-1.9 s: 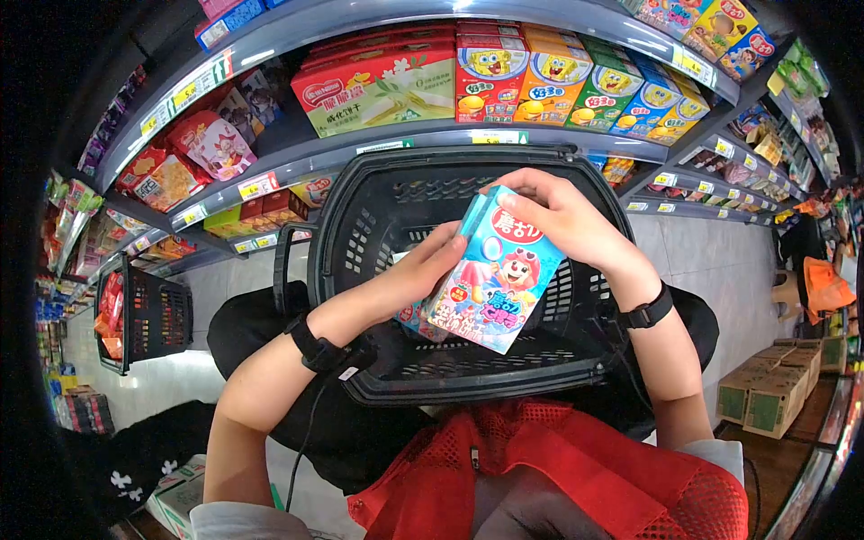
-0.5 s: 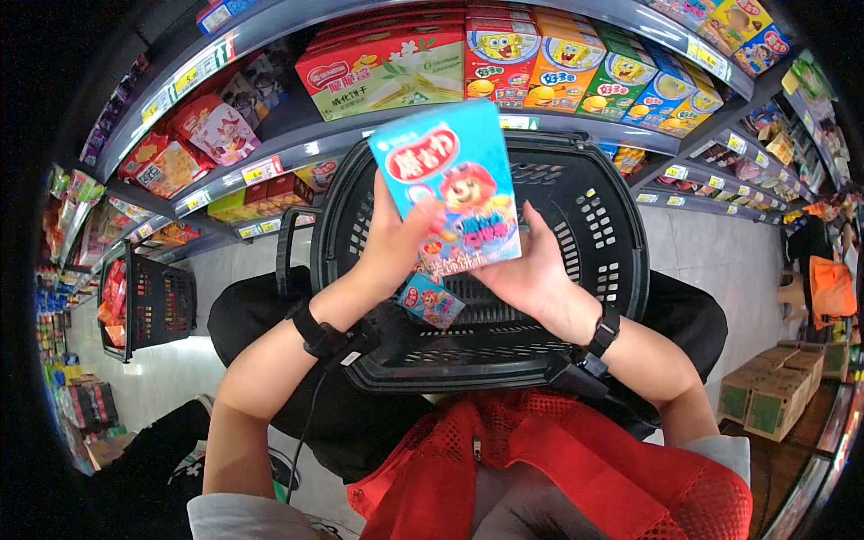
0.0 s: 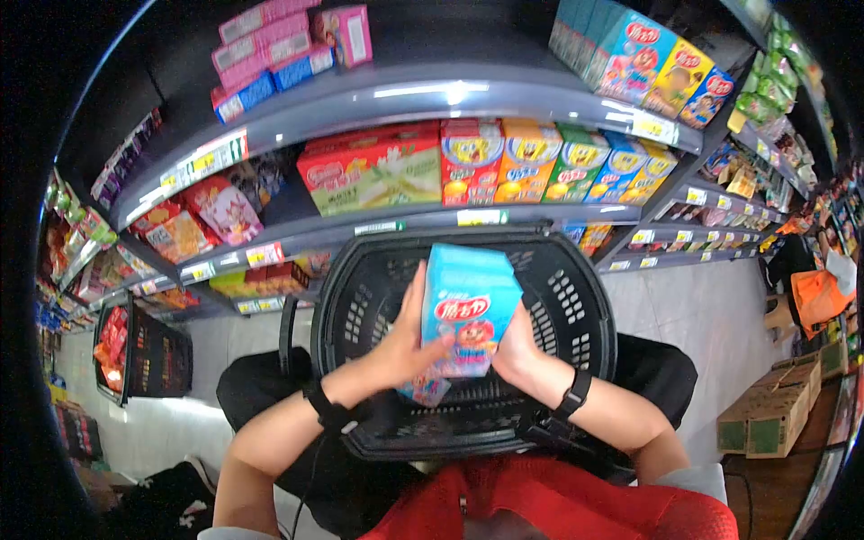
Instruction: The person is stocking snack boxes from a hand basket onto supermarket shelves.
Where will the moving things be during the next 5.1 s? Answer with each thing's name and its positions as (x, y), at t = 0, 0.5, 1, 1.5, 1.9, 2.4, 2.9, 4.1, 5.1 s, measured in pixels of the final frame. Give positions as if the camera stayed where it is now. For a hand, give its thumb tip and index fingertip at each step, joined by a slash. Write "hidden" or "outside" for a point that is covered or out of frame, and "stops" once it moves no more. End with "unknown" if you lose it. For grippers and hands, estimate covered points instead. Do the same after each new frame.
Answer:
stack of light blue snack boxes: (467, 310) (495, 268) (511, 7) outside hidden hidden hidden hidden hidden
light blue snack box: (425, 390) (425, 390) (425, 390) (425, 390) (425, 390) (425, 390) (425, 390) (425, 390) (392, 341)
left hand: (448, 333)/(415, 263) (481, 320)/(432, 222) (518, 15)/outside (571, 18)/outside outside outside/(557, 3) outside/(574, 2) (381, 247)/(384, 224) (342, 240)/(343, 224)
right hand: (503, 281)/(464, 280) (580, 246)/(524, 216) (674, 199)/(630, 177) (634, 193)/(597, 183) (629, 200)/(601, 186) (635, 198)/(598, 187) (637, 198)/(597, 187) (449, 348)/(458, 338) (393, 338)/(397, 336)

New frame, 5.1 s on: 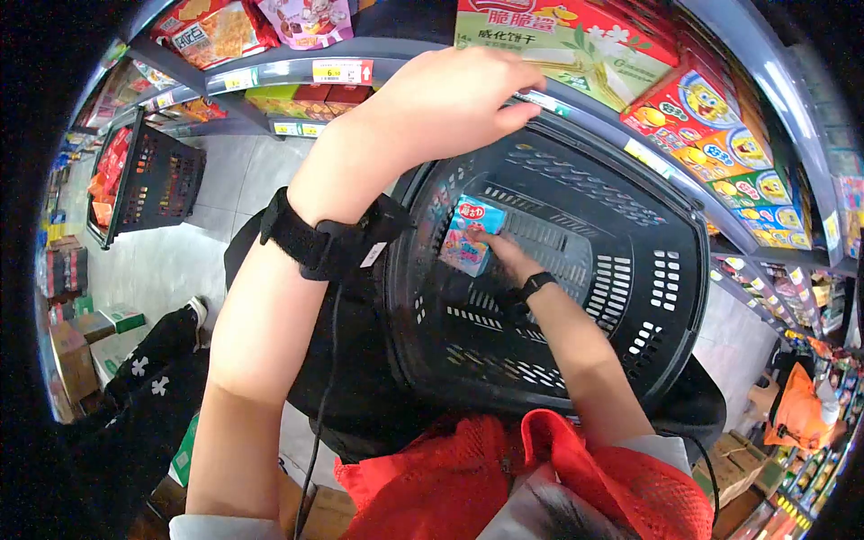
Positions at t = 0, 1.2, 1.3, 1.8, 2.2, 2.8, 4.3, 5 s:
light blue snack box: (473, 235) (762, 294) (765, 292) (690, 332) (723, 286) (659, 305) hidden hidden
light blue snack box: hidden (506, 93) (494, 87) (494, 213) (534, 206) (508, 189) hidden hidden
left hand: (529, 106)/(534, 82) (597, 142)/(611, 141) (569, 123)/(588, 123) (631, 280)/(636, 292) (632, 295)/(627, 259) (607, 264)/(614, 238) unknown
right hand: (474, 230)/(473, 225) (745, 297)/(760, 278) (787, 298)/(769, 265) (721, 291)/(686, 272) (750, 278)/(719, 243) (689, 281)/(678, 255) (812, 322)/(811, 274) (782, 299)/(790, 265)

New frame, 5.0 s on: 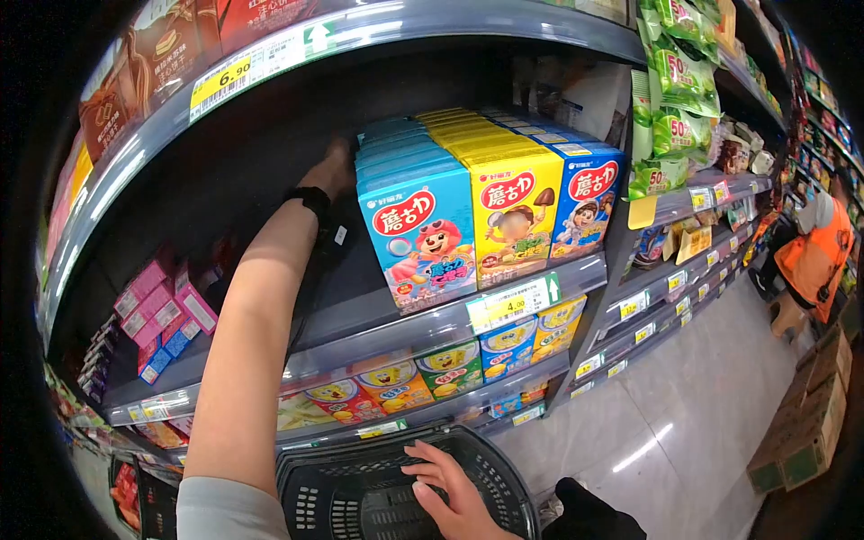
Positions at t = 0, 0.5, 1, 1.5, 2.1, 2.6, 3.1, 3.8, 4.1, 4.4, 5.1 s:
pink snack box: (194, 300) (194, 300) (194, 300) (194, 300) (194, 300) (194, 300) (193, 299) (162, 459) (171, 462) (188, 467) (191, 472)
pink snack box: (142, 286) (142, 286) (142, 286) (142, 286) (142, 286) (142, 286) (142, 286) (142, 286) (142, 286) (138, 285) (146, 415)
left hand: (369, 159)/(360, 141) (370, 131)/(373, 142) (342, 140)/(354, 167) (272, 502)/(278, 485) (219, 460)/(227, 454) (219, 476)/(225, 472) (198, 478)/(208, 475) (166, 485)/(173, 459) (167, 476)/(172, 459) (181, 479)/(188, 463) (181, 477)/(193, 466)
right hand: (416, 487)/(421, 447) (418, 485)/(421, 445) (405, 490)/(407, 454) (467, 471)/(490, 439) (458, 487)/(463, 448) (412, 502)/(430, 484) (187, 293)/(199, 274) (197, 506)/(175, 501) (120, 379)/(100, 361) (155, 287)/(144, 263) (124, 395)/(150, 357)

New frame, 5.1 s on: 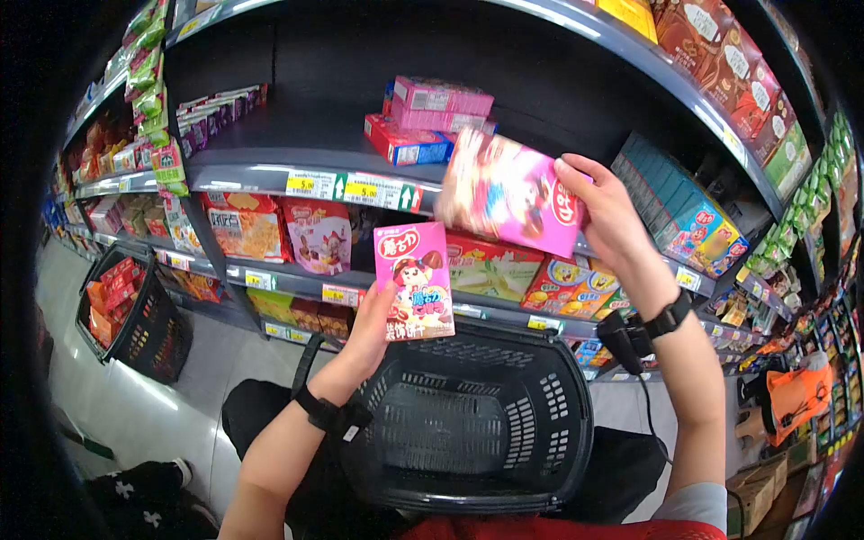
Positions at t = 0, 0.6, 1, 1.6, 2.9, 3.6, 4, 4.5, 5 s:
pink snack box: (413, 281) (445, 325) (454, 319) (643, 175) (662, 202) hidden hidden hidden hidden
pink snack box: (512, 192) (455, 326) (457, 328) (653, 190) (667, 215) stops
pink snack box: (443, 97) (443, 97) (443, 97) (443, 97) (443, 97) (456, 98) (506, 81) (595, 258) (596, 143)
left hand: (389, 281)/(409, 276) (436, 331)/(430, 297) (441, 344)/(425, 295) (640, 204)/(609, 157) (605, 155)/(608, 141) (434, 114)/(446, 86) (483, 80)/(479, 58) (581, 277)/(567, 261) (593, 175)/(584, 157)
right hand: (561, 163)/(562, 158) (419, 285)/(426, 251) (484, 283)/(486, 266) (668, 318)/(651, 292) (664, 314)/(647, 299) (629, 314)/(611, 303) (626, 320)/(609, 309) (635, 340)/(607, 309) (629, 321)/(625, 303)

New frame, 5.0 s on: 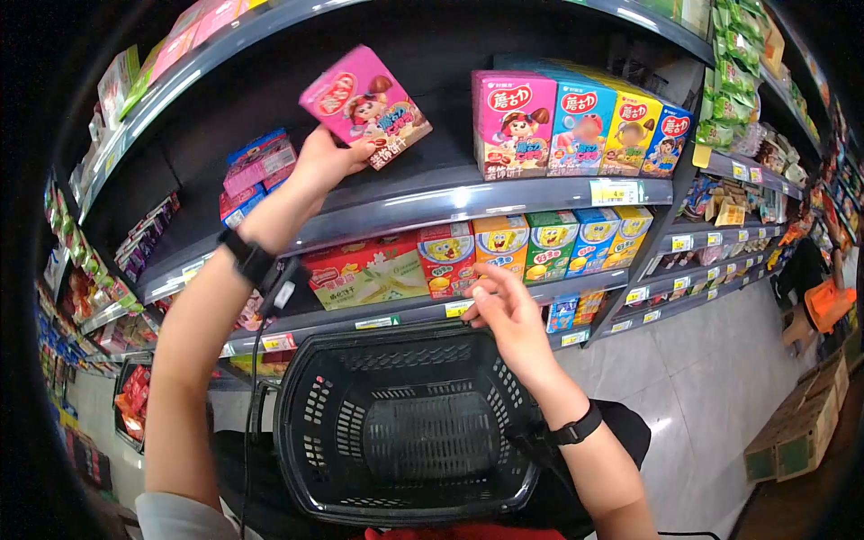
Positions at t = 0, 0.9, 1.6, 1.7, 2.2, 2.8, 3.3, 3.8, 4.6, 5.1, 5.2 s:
pink snack box: (366, 107) (467, 112) hidden hidden hidden hidden hidden hidden hidden hidden hidden
pink snack box: (259, 167) (259, 167) (267, 164) (275, 155) (414, 294) (442, 267) (459, 262) (386, 121) (467, 103) hidden hidden
left hand: (373, 142)/(365, 127) (466, 137)/(481, 125) (271, 174)/(260, 152) (274, 180)/(268, 143) (384, 282)/(410, 302) (423, 292)/(416, 243) (431, 282)/(445, 254) (368, 127)/(359, 105) (464, 107)/(472, 93) (285, 169)/(278, 158) (286, 167)/(276, 159)
right hand: (475, 294)/(479, 267) (462, 301)/(468, 275) (459, 309)/(465, 287) (458, 310)/(465, 288) (456, 305)/(407, 311) (456, 310)/(481, 275) (478, 331)/(468, 315) (465, 322)/(475, 283) (478, 304)/(487, 261) (476, 308)/(483, 268) (467, 311)/(471, 271)

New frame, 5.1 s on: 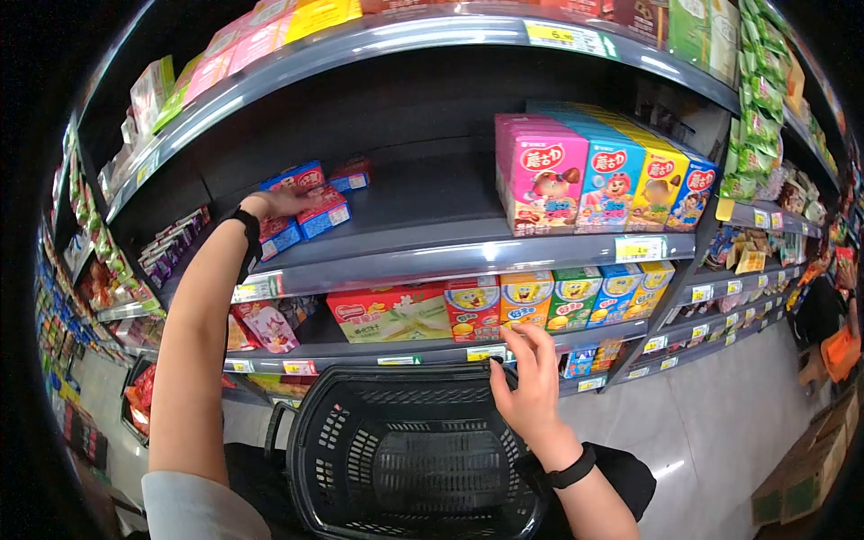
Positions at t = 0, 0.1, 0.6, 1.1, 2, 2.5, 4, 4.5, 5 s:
red and blue berry snack box: (323, 212) (321, 212) (364, 213) (398, 201) (405, 188) (426, 186) (426, 175) (476, 187) (478, 186)
left hand: (318, 204)/(312, 191) (320, 204)/(310, 193) (389, 236)/(371, 194) (419, 231)/(409, 178) (398, 215)/(422, 179) (414, 153)/(399, 134) (412, 206)/(401, 179) (449, 205)/(441, 177) (309, 227)/(279, 210)
right hand: (497, 364)/(506, 329) (488, 366)/(495, 330) (474, 375)/(476, 342) (472, 378)/(473, 346) (483, 381)/(486, 347) (475, 385)/(477, 352) (494, 358)/(505, 332) (486, 359)/(493, 338) (490, 360)/(492, 342)

